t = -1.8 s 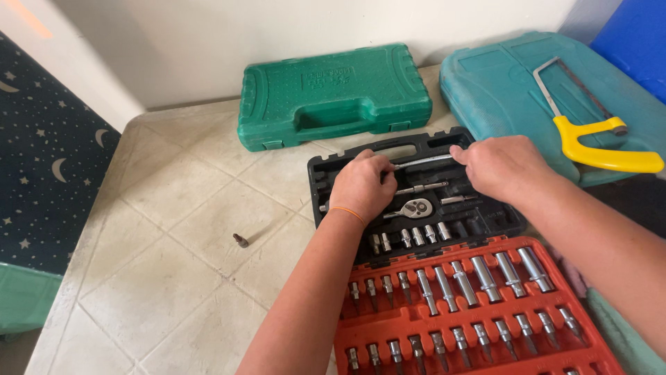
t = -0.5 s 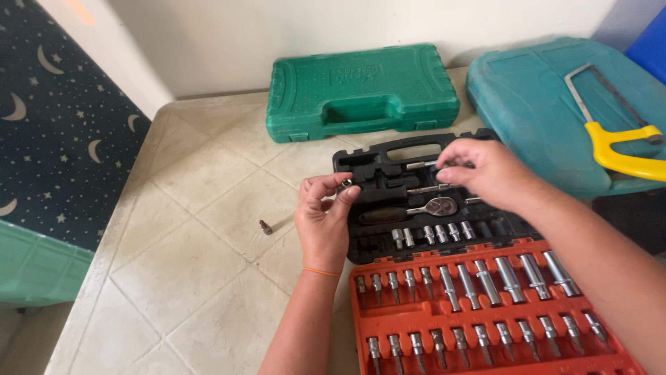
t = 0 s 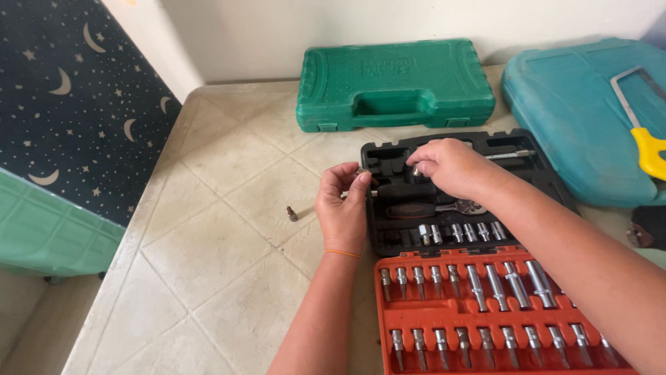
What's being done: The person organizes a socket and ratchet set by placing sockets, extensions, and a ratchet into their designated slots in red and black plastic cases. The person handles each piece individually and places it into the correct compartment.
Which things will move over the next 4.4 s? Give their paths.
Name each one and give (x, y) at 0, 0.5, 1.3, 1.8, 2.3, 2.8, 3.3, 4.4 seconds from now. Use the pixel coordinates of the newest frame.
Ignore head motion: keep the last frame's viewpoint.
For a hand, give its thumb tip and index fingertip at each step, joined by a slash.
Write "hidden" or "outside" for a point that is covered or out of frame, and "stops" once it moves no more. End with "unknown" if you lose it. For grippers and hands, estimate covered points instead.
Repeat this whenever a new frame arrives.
bit socket with reddish-brown tip: (292, 214) (292, 214) (292, 214) hidden hidden hidden (518, 226) (411, 239)
left hand: (366, 173)/(357, 167) (368, 172)/(362, 169) (337, 168)/(344, 163) (364, 173)/(366, 172) (362, 178)/(366, 178) (364, 182)/(368, 183) (363, 179)/(369, 180) (354, 183)/(359, 168)
right hand: (419, 168)/(409, 163) (410, 174)/(408, 166) (380, 167)/(383, 159) (332, 195)/(344, 199) (286, 232)/(288, 232) (428, 189)/(424, 181) (520, 216)/(519, 221) (417, 226)/(414, 221)

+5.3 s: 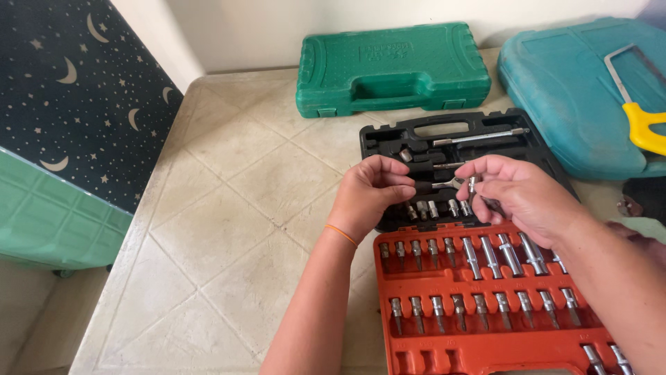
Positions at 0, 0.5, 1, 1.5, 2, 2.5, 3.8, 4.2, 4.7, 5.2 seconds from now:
chrome bit socket: (472, 187) (460, 209) (443, 194) (453, 252) (463, 313) (477, 314) (478, 353) (467, 343) (468, 351) (468, 359)
left hand: (408, 189)/(404, 173) (414, 181)/(401, 174) (435, 199)/(438, 188) (466, 215)/(461, 208) (456, 202)/(457, 201) (468, 230)/(468, 224) outside outside outside outside
right hand: (479, 189)/(460, 178) (463, 192)/(450, 183) (475, 190)/(463, 189) (474, 219)/(474, 220) (483, 321)/(487, 319) (486, 323)/(499, 322) (481, 362)/(494, 359) (477, 355)/(494, 354) (481, 353)/(492, 349) (478, 374)/(497, 373)

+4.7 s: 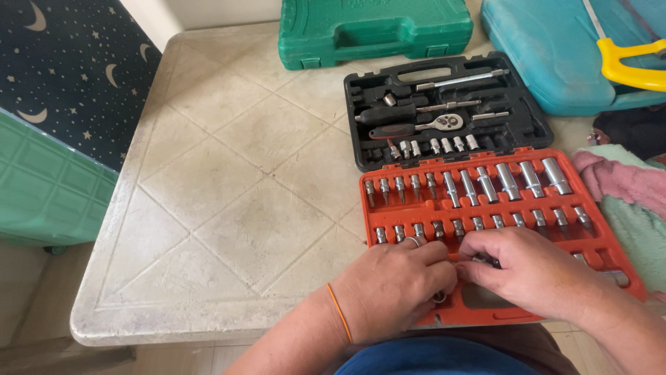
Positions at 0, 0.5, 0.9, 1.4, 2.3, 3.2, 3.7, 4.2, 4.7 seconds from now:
short chrome socket: (438, 297) (441, 299) (440, 297) (441, 296) hidden (444, 293) (500, 131) (501, 134) (501, 136)
chrome bit socket: (446, 270) (446, 277) (445, 274) (458, 267) (468, 257) hidden hidden (543, 199) (533, 204)
left hand: (436, 304)/(440, 293) (425, 303)/(440, 293) (434, 310)/(435, 292) (457, 328)/(431, 287) (439, 316)/(438, 303) (441, 296)/(457, 278) (504, 143)/(493, 122) (498, 132)/(506, 137) (472, 126)/(506, 122)
right hand: (458, 271)/(469, 269) (455, 288)/(472, 287) (461, 282)/(466, 285) (458, 278)/(448, 253) (454, 269)/(454, 259) (477, 257)/(465, 246) (544, 202)/(538, 193) (536, 210)/(529, 197) (523, 215)/(516, 202)

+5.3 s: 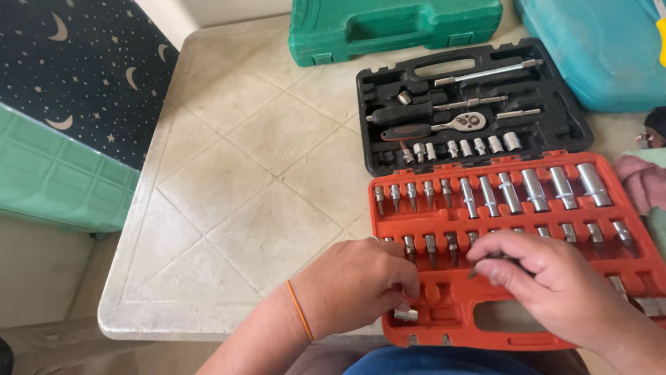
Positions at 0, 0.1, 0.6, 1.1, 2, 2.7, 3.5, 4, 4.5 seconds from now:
short chrome socket: (406, 315) (406, 315) hidden hidden hidden hidden hidden hidden (359, 263)
chrome bit socket: (473, 272) hidden hidden hidden (434, 306) stops
chrome bit socket: hidden hidden hidden hidden (452, 277) hidden hidden hidden (417, 307)
left hand: (401, 299)/(406, 298) (392, 300)/(396, 301) (428, 311)/(409, 297) (438, 309)/(412, 284) (414, 359)/(394, 318) (397, 328)/(402, 310) (422, 317)/(392, 286) (420, 309)/(389, 270) (363, 272)/(375, 241)
right hand: (477, 266)/(467, 255) (460, 292)/(452, 283) (436, 287)/(447, 279) (449, 280)/(442, 270) (460, 270)/(438, 262) (425, 297)/(417, 288) (420, 298)/(430, 288) (414, 291)/(420, 284) (436, 269)/(422, 269)

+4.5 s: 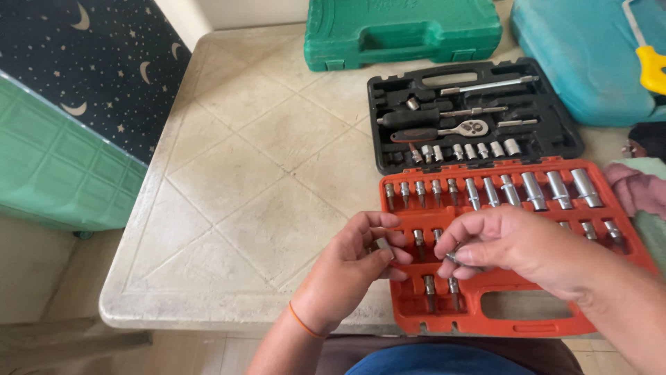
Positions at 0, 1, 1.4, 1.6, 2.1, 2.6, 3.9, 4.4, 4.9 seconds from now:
short chrome socket: (381, 246) hidden hidden hidden (358, 261) (357, 252) (428, 245) (550, 136) (538, 143)
chrome bit socket: (459, 260) (414, 289) (412, 285) (414, 286) (409, 281) hidden hidden hidden hidden
left hand: (385, 253)/(397, 225) (391, 271)/(398, 266) (401, 278)/(396, 273) (389, 268)/(393, 257) (367, 267)/(376, 233) (367, 255)/(362, 231) (435, 243)/(421, 236) (480, 201)/(481, 196) (472, 190)/(474, 187)
right hand: (456, 251)/(441, 253) (407, 281)/(413, 275) (405, 278)/(421, 266) (407, 270)/(423, 262) (414, 300)/(413, 274) (408, 298)/(421, 290) (442, 257)/(439, 247) (555, 138)/(570, 132) (547, 137)/(550, 130)

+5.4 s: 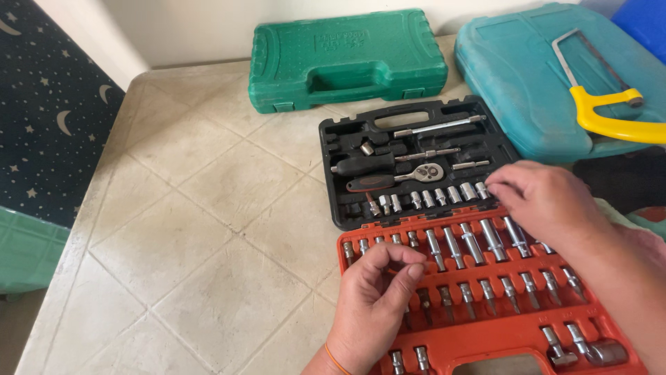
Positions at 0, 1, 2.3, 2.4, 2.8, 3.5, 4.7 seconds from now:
bit socket with reddish-brown tip: (373, 205) (363, 203) outside outside outside (352, 373) (339, 373)
chrome bit socket: hidden hidden (403, 330) (403, 332) (403, 340) (397, 342) (378, 374)
left hand: (419, 270)/(420, 264) (316, 232)/(316, 224) outside/(352, 371) outside/(362, 371) outside/(368, 360) outside/(351, 359) outside/(351, 369)
right hand: (492, 189)/(490, 182) (370, 213)/(375, 209) (371, 350)/(372, 342) (374, 345)/(362, 335) (407, 341)/(378, 320) (403, 351)/(383, 334) (375, 365)/(390, 357)

